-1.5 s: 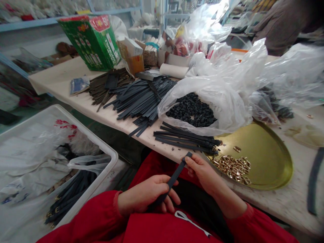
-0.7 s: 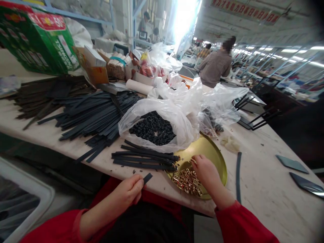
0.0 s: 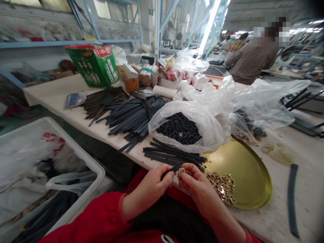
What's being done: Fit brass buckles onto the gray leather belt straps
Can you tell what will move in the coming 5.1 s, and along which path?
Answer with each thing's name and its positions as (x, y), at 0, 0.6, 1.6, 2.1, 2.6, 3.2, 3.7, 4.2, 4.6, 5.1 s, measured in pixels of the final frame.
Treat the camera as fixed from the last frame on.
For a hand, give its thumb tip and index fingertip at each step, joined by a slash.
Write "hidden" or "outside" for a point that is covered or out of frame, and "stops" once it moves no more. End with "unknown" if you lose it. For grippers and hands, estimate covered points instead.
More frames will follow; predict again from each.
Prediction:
gray leather strap: (170, 172) (163, 185) (161, 188) (165, 187) (167, 185) (166, 179) (165, 163) (162, 154) (157, 165) (163, 171)
brass buckle: (181, 172) (168, 182) (161, 187) (159, 188) (159, 186) hidden hidden hidden hidden hidden
small dark keeper loop: hidden hidden hidden hidden hidden hidden hidden (175, 146) (167, 161) (172, 167)
left hand: (174, 173)/(176, 179) (168, 186)/(172, 191) (167, 191)/(166, 193) (164, 189)/(163, 194) (165, 189)/(163, 195) (167, 180)/(163, 184) (165, 164)/(167, 168) (163, 154)/(164, 159) (164, 166)/(165, 167) (168, 172)/(169, 170)
right hand: (181, 173)/(181, 168) (173, 179)/(173, 178) (166, 187)/(166, 189) (170, 184)/(167, 191) (165, 187)/(168, 190) (166, 181)/(166, 186) (186, 136)/(184, 136) (175, 145)/(174, 144) (165, 166)/(166, 157) (169, 169)/(170, 159)

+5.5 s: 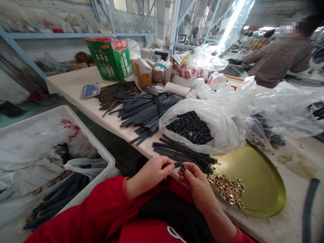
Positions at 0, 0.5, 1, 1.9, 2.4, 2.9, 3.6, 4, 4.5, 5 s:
gray leather strap: (171, 165) (172, 180) (173, 183) (174, 179) (173, 178) (175, 178) (171, 180) (173, 187) (175, 184) (173, 182)
small dark keeper loop: (183, 168) (181, 182) (181, 183) (181, 177) (181, 176) (182, 177) (179, 181) (178, 189) (180, 183) (180, 182)
left hand: (174, 166)/(174, 172) (173, 181)/(173, 187) (177, 184)/(178, 192) (176, 180)/(175, 186) (176, 180)/(176, 186) (178, 180)/(177, 187) (174, 184)/(178, 176) (177, 189)/(176, 182) (175, 182)/(174, 184) (175, 184)/(174, 189)
right hand: (183, 168)/(182, 166) (181, 178)/(176, 179) (182, 182)/(179, 180) (183, 179)/(184, 179) (185, 180)/(187, 179) (184, 179)/(185, 181) (181, 179)/(183, 186) (179, 190)/(176, 186) (184, 183)/(177, 176) (183, 180)/(175, 178)

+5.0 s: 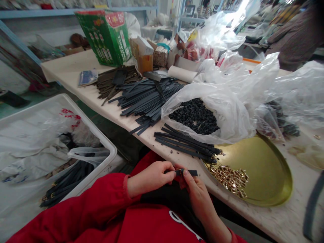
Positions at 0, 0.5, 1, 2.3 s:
gray leather strap: (175, 171) (175, 179) (169, 178) (176, 187)
brass buckle: (178, 172) (179, 180) hidden hidden
small dark keeper loop: (181, 172) (180, 181) (176, 179) hidden
left hand: (176, 173)/(175, 179) (177, 181)/(175, 186) (172, 182)/(176, 180) (175, 196)/(171, 200)
right hand: (184, 171)/(176, 168) (182, 183)/(177, 175) (181, 175)/(187, 181) (181, 191)/(176, 184)

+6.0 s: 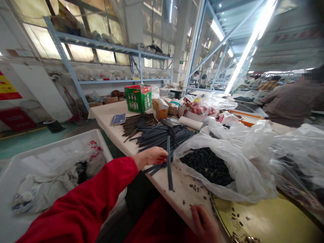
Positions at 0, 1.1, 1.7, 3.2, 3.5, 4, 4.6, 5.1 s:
gray leather strap: (169, 162) (172, 166) (187, 222) (186, 204) (193, 220) (194, 230) (194, 234) (181, 239)
small dark keeper loop: hidden hidden hidden (203, 201) (201, 219) (198, 231) (201, 238) (197, 240)
left hand: (168, 156)/(168, 158) (173, 175)/(176, 175) (187, 229)/(195, 231) (185, 205)/(185, 216) (191, 220)/(188, 231) (191, 229)/(188, 242) (193, 235)/outside (195, 242)/outside

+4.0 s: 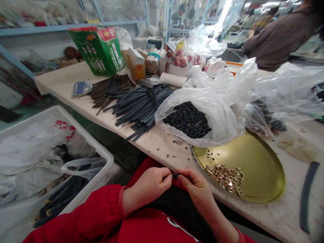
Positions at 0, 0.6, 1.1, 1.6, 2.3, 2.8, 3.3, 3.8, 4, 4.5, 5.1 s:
gray leather strap: (173, 176) (173, 179) (162, 185) (170, 184) (174, 182) (175, 175) (179, 174) (179, 167) (175, 168) (171, 166) (175, 170)
small dark keeper loop: (176, 176) (178, 180) (174, 183) (173, 185) (176, 181) hidden hidden hidden hidden hidden hidden
brass buckle: hidden hidden hidden hidden hidden hidden (219, 164) (204, 164) (183, 170) (179, 169) (184, 165)
left hand: (170, 176)/(167, 186) (172, 180)/(169, 189) (173, 185)/(170, 192) (169, 189)/(177, 175) (176, 183)/(181, 172) (175, 176)/(177, 180) (177, 176)/(178, 182) (182, 172)/(185, 174) (183, 171)/(183, 171) (178, 171)/(178, 174) (173, 173)/(172, 180)
right hand: (179, 177)/(177, 173) (178, 180)/(176, 176) (176, 184)/(174, 178) (176, 186)/(177, 184) (217, 173)/(217, 176) (221, 169)/(220, 171) (223, 166)/(224, 168) (204, 163)/(204, 164) (182, 169)/(185, 170) (178, 178)/(177, 177) (186, 166)/(187, 162)

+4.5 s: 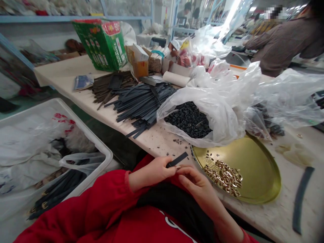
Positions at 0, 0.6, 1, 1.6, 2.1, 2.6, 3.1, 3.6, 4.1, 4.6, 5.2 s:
gray leather strap: (171, 164) (175, 168) (170, 174) (156, 198) (160, 167) (169, 148) (184, 148) (175, 168) (162, 180) (163, 158) (125, 135)
small dark keeper loop: hidden hidden hidden hidden hidden hidden hidden hidden hidden (157, 157) (127, 142)
brass buckle: (179, 167) (184, 164) (177, 171) (154, 196) (156, 168) (166, 148) (181, 150) (173, 167) (182, 176) (193, 166) hidden
left hand: (178, 169)/(178, 172) (173, 170)/(172, 178) (173, 177)/(176, 180) (157, 203)/(153, 205) (157, 171)/(155, 173) (168, 150)/(165, 152) (181, 150)/(179, 153) (176, 171)/(172, 171) (154, 185)/(157, 182) (131, 146)/(133, 142) (127, 120)/(133, 127)
right hand: (178, 175)/(177, 175) (187, 165)/(188, 161) (179, 173)/(181, 172) (162, 197)/(159, 200) (163, 165)/(165, 168) (172, 144)/(173, 150) (188, 146)/(186, 152) (174, 171)/(173, 164) (183, 177)/(186, 169) (193, 167)/(196, 160) (194, 162)/(196, 157)

